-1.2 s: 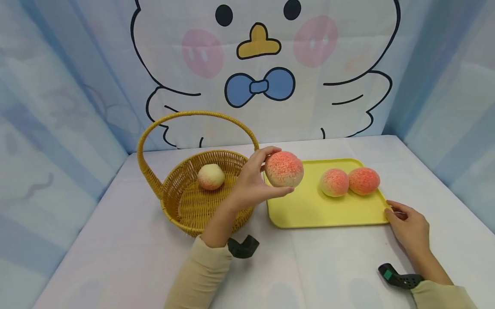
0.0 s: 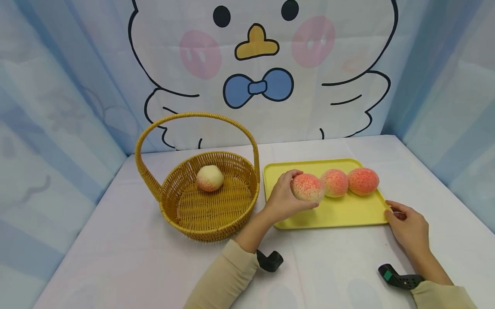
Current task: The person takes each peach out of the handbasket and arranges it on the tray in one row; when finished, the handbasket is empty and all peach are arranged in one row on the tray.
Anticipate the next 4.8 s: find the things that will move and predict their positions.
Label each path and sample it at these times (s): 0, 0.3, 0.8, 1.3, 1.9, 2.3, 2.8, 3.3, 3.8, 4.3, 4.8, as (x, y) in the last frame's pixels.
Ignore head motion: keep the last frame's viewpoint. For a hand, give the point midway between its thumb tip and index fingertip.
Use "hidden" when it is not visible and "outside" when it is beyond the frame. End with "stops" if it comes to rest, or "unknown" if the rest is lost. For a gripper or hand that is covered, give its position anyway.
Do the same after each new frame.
pink and cream peach: (308, 189) (307, 191) (304, 194) (300, 195) (296, 193) (296, 192) (297, 192) (298, 192) (301, 189) (305, 186) (307, 185)
left hand: (310, 187) (310, 190) (306, 193) (302, 194) (298, 190) (298, 186) (297, 188) (297, 188) (301, 184) (305, 180) (306, 180)

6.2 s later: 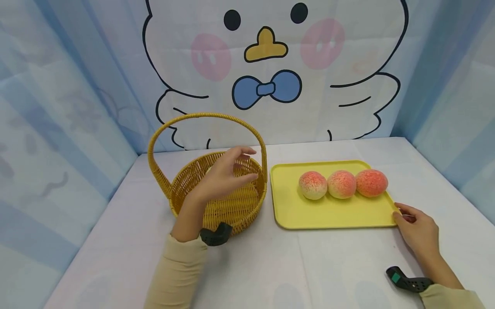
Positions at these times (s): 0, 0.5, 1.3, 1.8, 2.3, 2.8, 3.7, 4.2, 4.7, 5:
pale yellow peach with pink blush: (218, 178) (218, 178) (218, 178) (218, 177) (218, 178) (219, 177) (222, 166) (235, 158) (261, 164) (279, 175)
left hand: (258, 164) (232, 153) (219, 163) (219, 170) (221, 173) (223, 174) (226, 164) (238, 157) (263, 164) (282, 175)

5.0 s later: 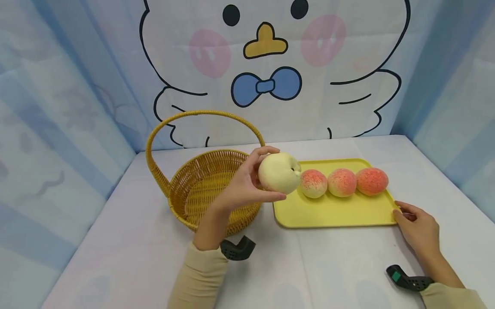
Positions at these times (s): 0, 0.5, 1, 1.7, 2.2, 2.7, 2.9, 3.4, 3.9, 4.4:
pale yellow peach with pink blush: (279, 173) (293, 184) (291, 184) (296, 203) (293, 205) (295, 202) (294, 200) (289, 194) (287, 188) (286, 186)
left hand: (282, 173) (299, 184) (296, 183) (301, 200) (298, 203) (301, 200) (298, 198) (292, 190) (291, 186) (290, 183)

